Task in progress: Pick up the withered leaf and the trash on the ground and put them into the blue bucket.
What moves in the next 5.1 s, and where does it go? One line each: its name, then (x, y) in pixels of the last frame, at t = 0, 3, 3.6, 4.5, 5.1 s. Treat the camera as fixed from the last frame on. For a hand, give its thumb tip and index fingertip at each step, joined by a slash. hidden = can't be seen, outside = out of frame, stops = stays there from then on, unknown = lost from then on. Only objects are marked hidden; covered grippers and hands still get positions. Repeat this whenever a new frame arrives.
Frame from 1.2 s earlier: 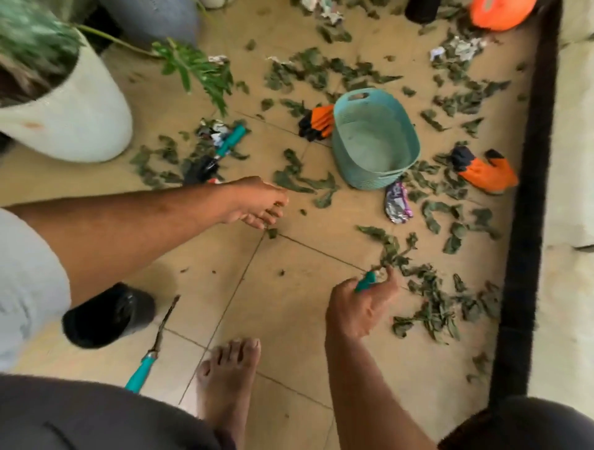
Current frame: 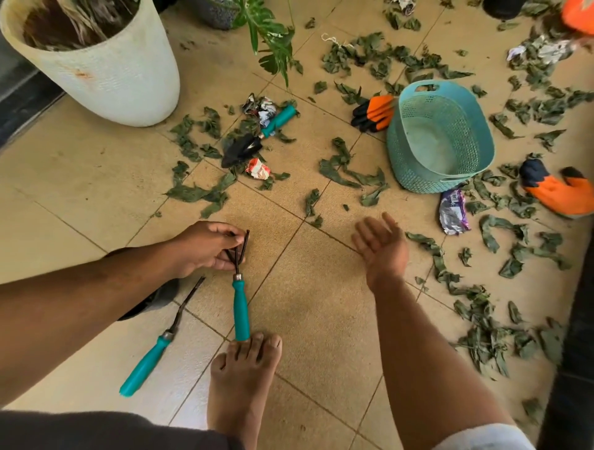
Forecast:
teal-handled hand rake: (239, 289) (327, 291) stops
bunch of withered green leaves: (490, 329) (490, 329) (490, 329) (459, 312) (429, 300)
left hand: (242, 243)/(244, 239) (372, 230)/(381, 238) (373, 242)/(367, 246) (409, 262)/(398, 267) (409, 264)/(402, 275)
right hand: (392, 227)/(380, 218) (376, 247)/(380, 229) (429, 301)/(425, 293) (500, 293)/(504, 288) (464, 293)/(484, 276)

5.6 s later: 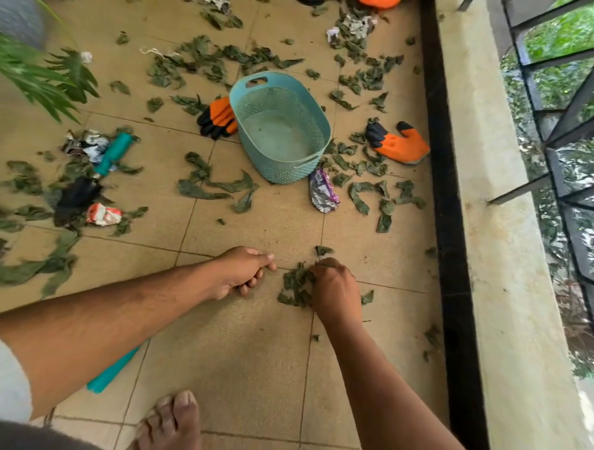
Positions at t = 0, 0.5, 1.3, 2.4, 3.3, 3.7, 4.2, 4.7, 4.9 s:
bunch of withered green leaves: (299, 284) (257, 259) (239, 276) (242, 278) (230, 278) (231, 250) (220, 250) (205, 256) (197, 252)
left hand: (269, 256)/(272, 269) (268, 244)/(281, 255) (270, 237)/(257, 249) (265, 241)/(269, 250) (242, 247)/(249, 263) (237, 236)/(253, 245) (223, 364)/(229, 368) (217, 237)/(230, 256) (225, 206)/(232, 222)
right hand: (319, 280)/(311, 274) (268, 247)/(273, 233) (330, 260)/(331, 246) (305, 333)/(284, 326) (277, 276)/(269, 272) (246, 252)/(242, 236) (209, 262)/(230, 243) (199, 254)/(224, 212) (197, 264)/(219, 212)

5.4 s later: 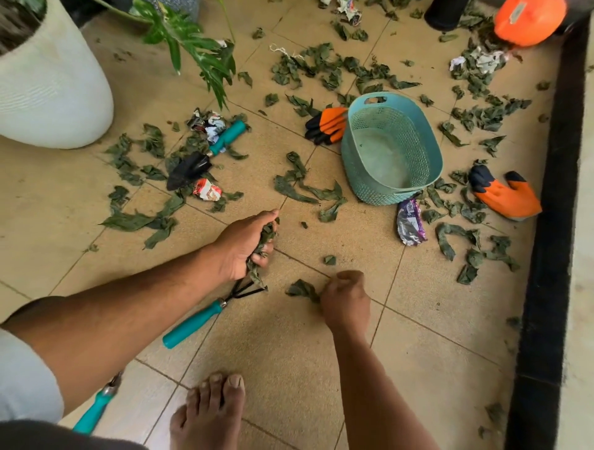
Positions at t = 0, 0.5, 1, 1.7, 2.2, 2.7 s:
bunch of withered green leaves: (262, 251) (242, 249) (237, 247) (228, 253) (216, 263) (214, 271)
left hand: (281, 213)/(276, 230) (260, 204)/(256, 227) (252, 207)/(252, 226) (242, 216)/(243, 229) (231, 222)/(233, 237) (232, 229)/(233, 242)
right hand: (341, 278)/(343, 275) (321, 211)/(316, 188) (287, 195)/(294, 189) (308, 232)/(297, 229) (289, 260)/(285, 243) (286, 278)/(287, 253)

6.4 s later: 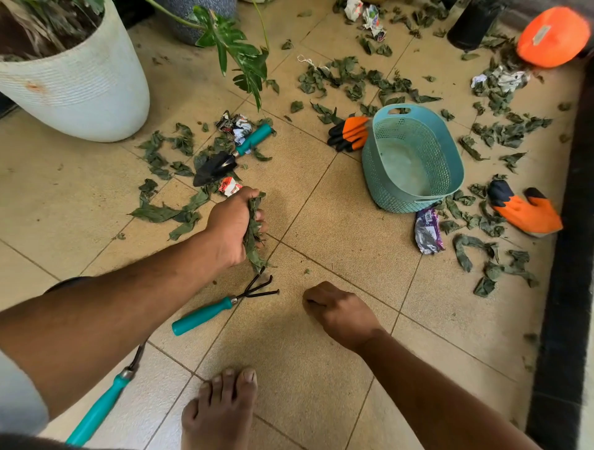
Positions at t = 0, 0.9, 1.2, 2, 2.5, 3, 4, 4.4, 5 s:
bunch of withered green leaves: (253, 232) (251, 242) (257, 243) (261, 250) (266, 248) (269, 252) (265, 257) (267, 247) outside
left hand: (261, 195)/(258, 203) (268, 239)/(280, 247) (264, 209)/(263, 216) (291, 371)/(266, 342) (271, 332)/(242, 310) (291, 398)/(266, 352) (281, 358)/(276, 339) (276, 351)/(265, 337) outside
right hand: (317, 303)/(311, 301) (348, 246)/(361, 267) (307, 269)/(310, 259) (313, 274)/(316, 267) (342, 266)/(340, 268) (360, 288)/(350, 285) (326, 295)/(325, 297) (342, 279)/(339, 289) unknown

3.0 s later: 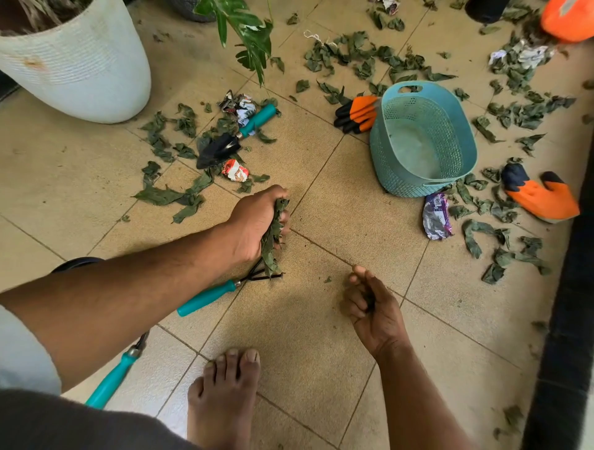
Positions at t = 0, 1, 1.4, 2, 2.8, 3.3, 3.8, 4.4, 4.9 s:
bunch of withered green leaves: (273, 236) (268, 241) (270, 233) (371, 83) hidden hidden hidden hidden hidden
left hand: (294, 379)/(269, 335) (284, 340)/(279, 322) (279, 333)/(269, 320) outside unknown
right hand: (364, 273)/(354, 270) (330, 280)/(328, 282) (346, 264)/(343, 273) unknown

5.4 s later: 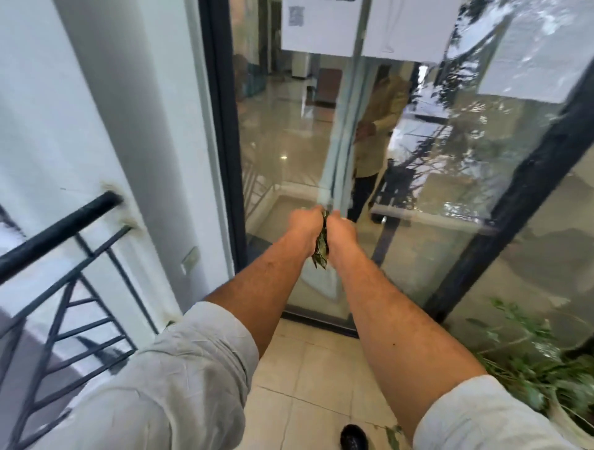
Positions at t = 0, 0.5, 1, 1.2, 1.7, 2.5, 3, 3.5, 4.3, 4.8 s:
bunch of withered green leaves: (321, 243) (254, 246) (236, 262) (232, 272) (228, 307) (232, 322) (232, 322) (232, 322) hidden hidden
left hand: (321, 211)/(324, 221) (249, 212)/(254, 220) (227, 236)/(233, 237) (224, 243)/(231, 250) (219, 285)/(228, 286) (222, 295)/(229, 297) (219, 259)/(226, 261) (224, 198)/(219, 215) (317, 176)/(319, 187) (391, 225)/(382, 243)
right hand: (332, 213)/(322, 224) (257, 212)/(249, 222) (239, 237)/(231, 246) (237, 248)/(230, 257) (234, 284)/(228, 289) (235, 294)/(232, 297) (231, 259)/(226, 259) (244, 207)/(241, 208) (334, 187)/(329, 189) (414, 266)/(417, 268)

